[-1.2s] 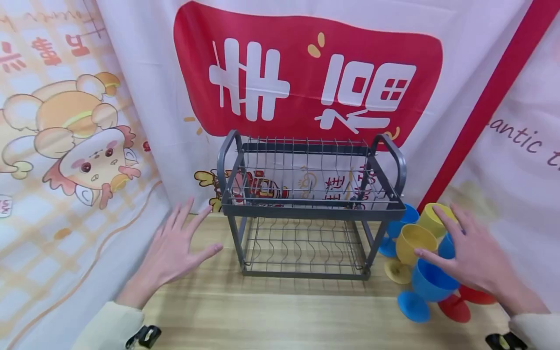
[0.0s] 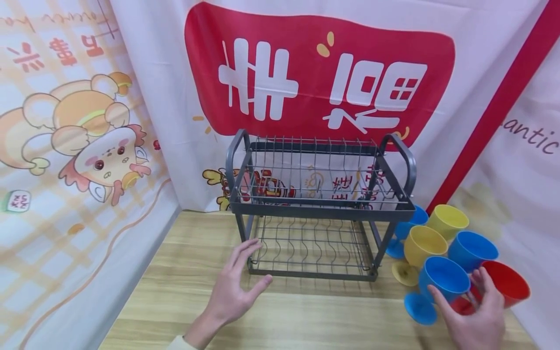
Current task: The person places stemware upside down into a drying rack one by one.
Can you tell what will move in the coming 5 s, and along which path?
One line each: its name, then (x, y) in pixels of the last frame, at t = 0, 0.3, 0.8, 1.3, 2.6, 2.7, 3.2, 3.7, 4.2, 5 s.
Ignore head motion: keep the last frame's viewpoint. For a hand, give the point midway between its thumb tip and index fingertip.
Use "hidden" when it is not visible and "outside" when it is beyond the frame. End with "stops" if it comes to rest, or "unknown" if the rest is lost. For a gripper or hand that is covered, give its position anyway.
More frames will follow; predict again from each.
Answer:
blue plastic goblet: (438, 285) (438, 285) (438, 284) (429, 281) (316, 276) (317, 277) (319, 280) (317, 268) (326, 278) (318, 281)
left hand: (264, 259) (281, 263) (304, 271) (301, 266) (297, 267) (298, 269) (304, 273) (294, 263) (301, 279) (310, 287)
right hand: (452, 276) (446, 280) (435, 287) (424, 277) (312, 277) (312, 277) (314, 280) (318, 291) (324, 290) (313, 282)

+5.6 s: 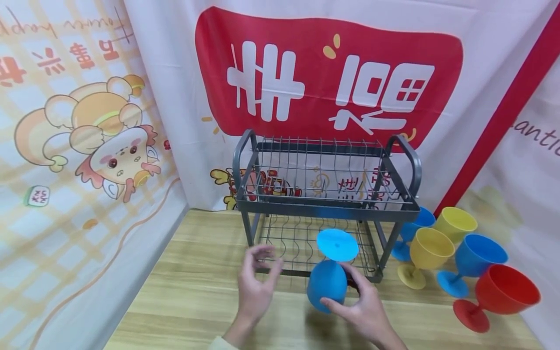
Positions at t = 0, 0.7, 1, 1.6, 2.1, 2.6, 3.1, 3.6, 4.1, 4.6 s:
blue plastic goblet: (329, 278) (355, 278) (389, 282) (460, 235) (488, 165) (409, 134) (376, 140) (365, 154) stops
left hand: (273, 250) (238, 169) stops
right hand: (323, 277) (351, 275) (385, 278) (452, 237) (475, 170) (402, 138) (371, 143) (362, 156) (359, 155) (369, 145)

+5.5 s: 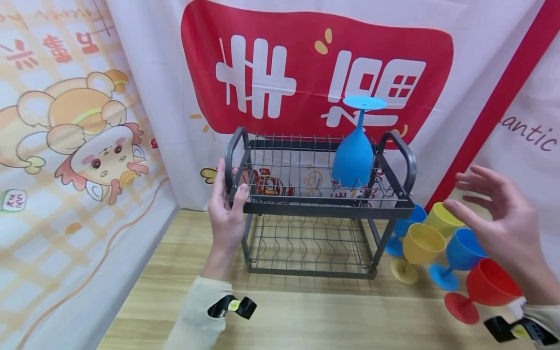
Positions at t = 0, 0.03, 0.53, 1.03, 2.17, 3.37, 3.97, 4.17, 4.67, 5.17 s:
red plastic goblet: (486, 287) (486, 287) (486, 287) (486, 287) (492, 290) (439, 268) (368, 268) (349, 271) (330, 270) (327, 269)
left hand: (230, 171) (230, 171) (230, 171) (229, 171) (229, 171) (230, 171) (230, 171) (229, 172) (229, 174) (247, 236)
right hand: (449, 184) (452, 187) (474, 228) (497, 266) (492, 284) (429, 253) (360, 263) (342, 266) (319, 267) (314, 267)

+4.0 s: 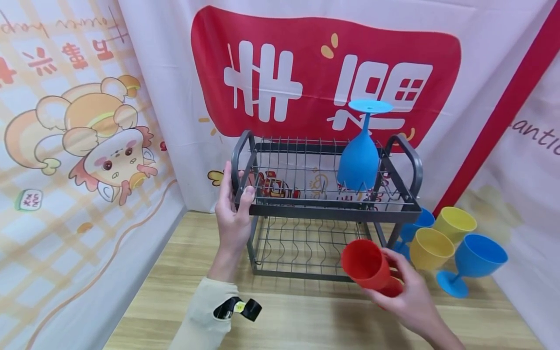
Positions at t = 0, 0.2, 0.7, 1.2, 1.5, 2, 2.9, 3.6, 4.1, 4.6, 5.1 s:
red plastic goblet: (372, 270) (353, 273) (335, 272) (331, 272) (332, 266) (327, 274) (313, 253) (318, 272) (326, 272) (362, 274) (415, 276)
left hand: (236, 173) (235, 174) (235, 176) (252, 237) (296, 255) (309, 264) (295, 262) (312, 277) (286, 259) (225, 195) (237, 170)
right hand: (365, 267) (347, 269) (324, 270) (318, 270) (320, 267) (314, 274) (322, 266) (311, 274) (319, 272) (354, 272) (406, 276)

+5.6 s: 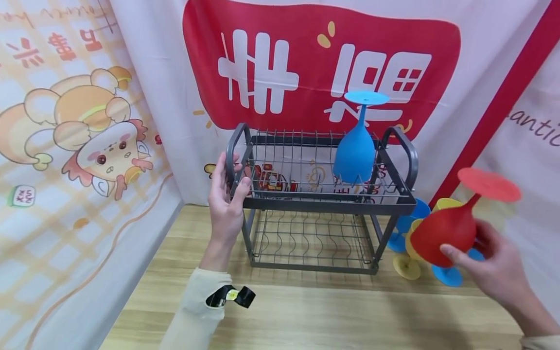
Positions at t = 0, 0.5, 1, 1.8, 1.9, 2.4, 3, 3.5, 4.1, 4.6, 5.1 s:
red plastic goblet: (452, 228) (480, 188) (457, 162) (351, 135) (338, 134) (305, 129) (307, 143) stops
right hand: (444, 230) (465, 189) (442, 161) (345, 140) (332, 138) (301, 136) (302, 150) (305, 151) (316, 142) (361, 160) (430, 174)

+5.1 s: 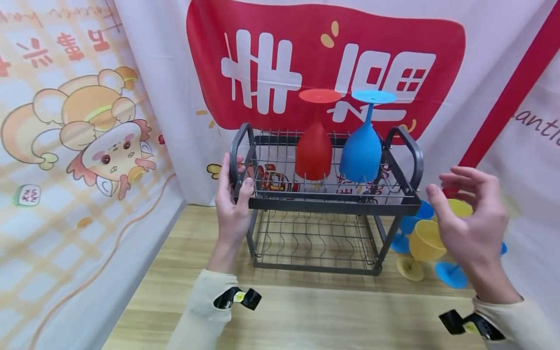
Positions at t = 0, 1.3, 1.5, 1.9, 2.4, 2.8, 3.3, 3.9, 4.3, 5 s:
golden yellow plastic goblet: (425, 245) (425, 245) (425, 245) (422, 246) (421, 246) (424, 251) (418, 258) (384, 260) (359, 263) (335, 274)
right hand: (436, 176) (450, 234) (443, 236) (429, 242) (420, 242) (424, 245) (414, 250) (378, 253) (353, 259) (323, 271)

